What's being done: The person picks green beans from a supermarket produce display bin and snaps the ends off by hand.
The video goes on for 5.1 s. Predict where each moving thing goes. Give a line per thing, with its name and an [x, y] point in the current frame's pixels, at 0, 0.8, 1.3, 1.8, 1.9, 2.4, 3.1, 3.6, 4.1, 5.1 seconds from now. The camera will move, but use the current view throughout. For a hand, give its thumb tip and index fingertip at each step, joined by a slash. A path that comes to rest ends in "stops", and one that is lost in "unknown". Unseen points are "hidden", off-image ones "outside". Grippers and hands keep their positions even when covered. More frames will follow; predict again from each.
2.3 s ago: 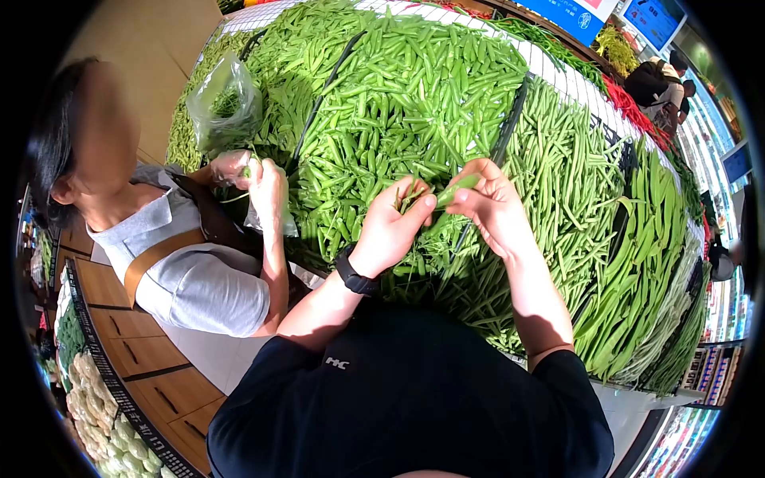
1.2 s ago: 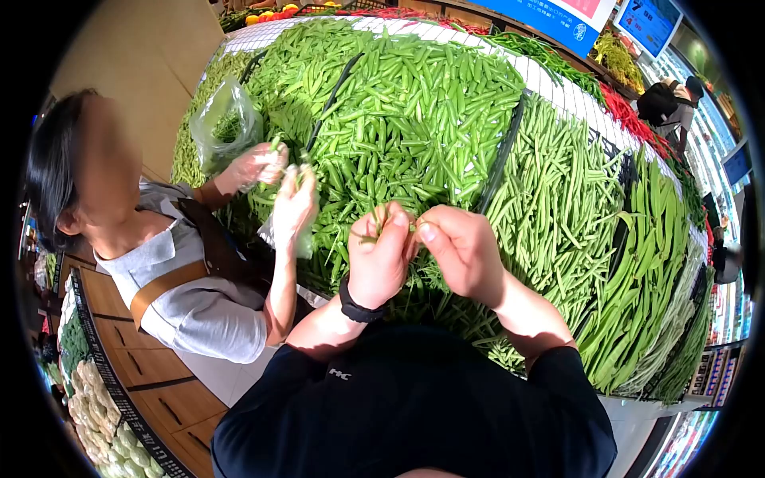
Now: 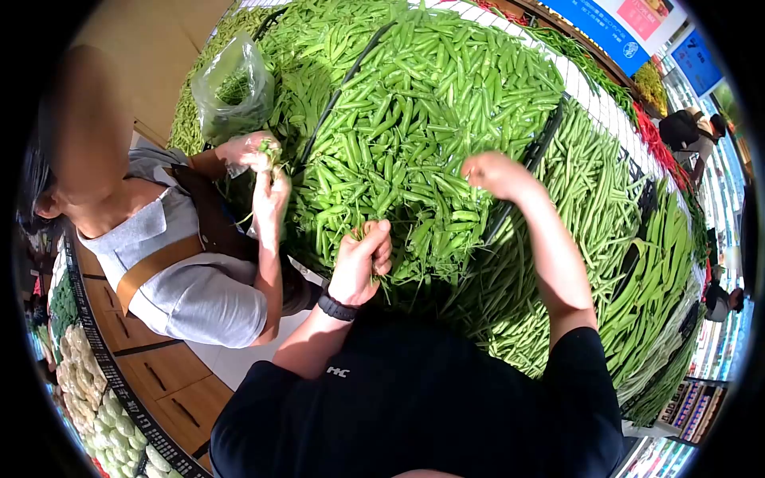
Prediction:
bunch of green pod trimmings: [368, 249] [358, 254] [468, 337] [465, 353] [459, 351] [359, 281] [359, 274] [394, 259] [441, 325] [325, 282]
green bean pod: hidden [479, 187] [486, 331] [487, 347] [480, 346] hidden hidden hidden hidden hidden
green bean pod: hidden hidden hidden hidden hidden hidden hidden [460, 215] [464, 302] hidden
left hand: [382, 223]/[373, 241] [380, 241]/[382, 269] [483, 339]/[476, 335] [482, 354]/[471, 353] [480, 357]/[469, 358] [392, 276]/[382, 300] [377, 261]/[376, 293] [408, 259]/[414, 251] [464, 325]/[454, 324] [346, 271]/[363, 272]
right hand: [470, 178]/[464, 175] [480, 198]/[480, 186] [485, 352]/[473, 337] [490, 369]/[492, 358] [487, 372]/[488, 360] [484, 174]/[483, 173] [451, 189]/[452, 180] [456, 230]/[454, 222] [466, 327]/[470, 319] [433, 66]/[432, 66]

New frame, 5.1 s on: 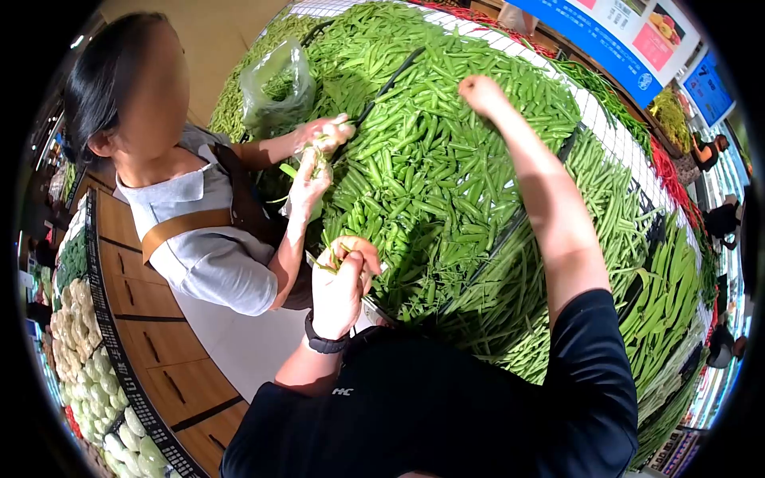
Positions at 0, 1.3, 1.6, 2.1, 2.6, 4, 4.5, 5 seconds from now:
bunch of green pod trimmings: [338, 257] [361, 265] [375, 248] [456, 279] [461, 306] [393, 282] [372, 279] [382, 285]
green bean pod: hidden [401, 121] [426, 167] [480, 289] [480, 303] hidden hidden hidden
left hand: [357, 251]/[372, 253] [380, 263]/[391, 263] [397, 242]/[405, 241] [474, 279]/[477, 281] [467, 311]/[472, 295] [396, 249]/[404, 267] [378, 246]/[389, 261] [394, 257]/[404, 270]
right hand: [459, 89]/[459, 90] [404, 113]/[400, 109] [467, 187]/[461, 184] [475, 296]/[484, 268] [475, 314]/[481, 296] [482, 86]/[492, 73] [479, 234]/[477, 232] [504, 193]/[503, 180]

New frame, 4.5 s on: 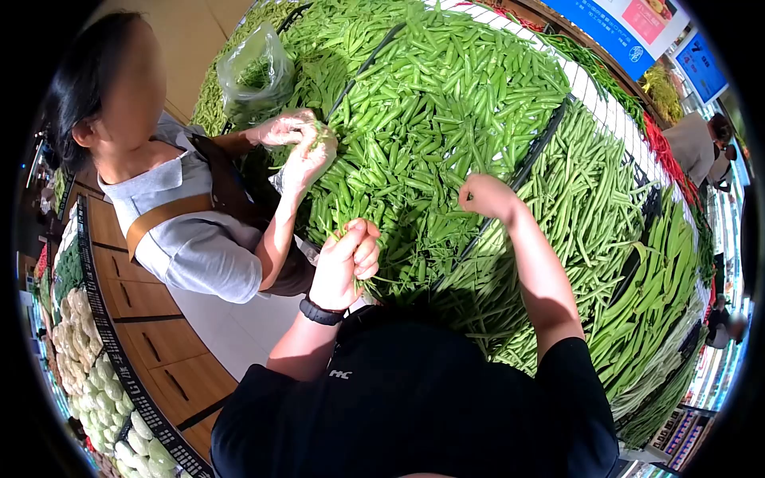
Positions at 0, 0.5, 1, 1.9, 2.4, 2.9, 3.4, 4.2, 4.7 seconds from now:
bunch of green pod trimmings: [355, 256] [366, 262] [364, 263] [394, 216] [405, 274] [394, 297] [387, 341] [343, 261] [354, 252]
green bean pod: hidden hidden [436, 196] [448, 200] [423, 268] [425, 289] hidden hidden hidden
left hand: [360, 221]/[371, 237] [376, 232]/[388, 245] [383, 240]/[393, 252] [417, 219]/[407, 208] [423, 280]/[408, 280] [418, 292]/[402, 292] [417, 341]/[395, 334] [365, 252]/[378, 256] [383, 247]/[389, 255]
right hand: [467, 207]/[466, 206] [491, 163]/[490, 151] [445, 200]/[433, 189] [453, 206]/[450, 198] [424, 287]/[424, 276] [420, 297]/[420, 286] [424, 340]/[424, 333] [492, 74]/[492, 70] [496, 150]/[494, 154]

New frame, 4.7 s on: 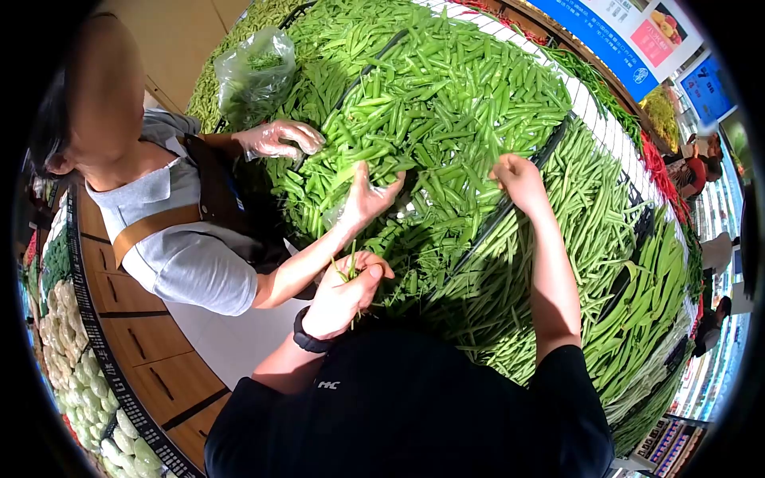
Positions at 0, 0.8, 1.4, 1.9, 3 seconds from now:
bunch of green pod trimmings: [351, 272] [379, 266] [374, 253] [436, 258] [411, 341]
green bean pod: hidden hidden [482, 137] [459, 254] hidden
left hand: [382, 268]/[387, 276] [406, 259]/[403, 275] [398, 247]/[397, 261] [432, 261]/[435, 248] [425, 323]/[417, 329]
right hand: [495, 167]/[493, 172] [448, 118]/[441, 108] [486, 130]/[486, 134] [454, 266]/[451, 246] [474, 324]/[465, 330]

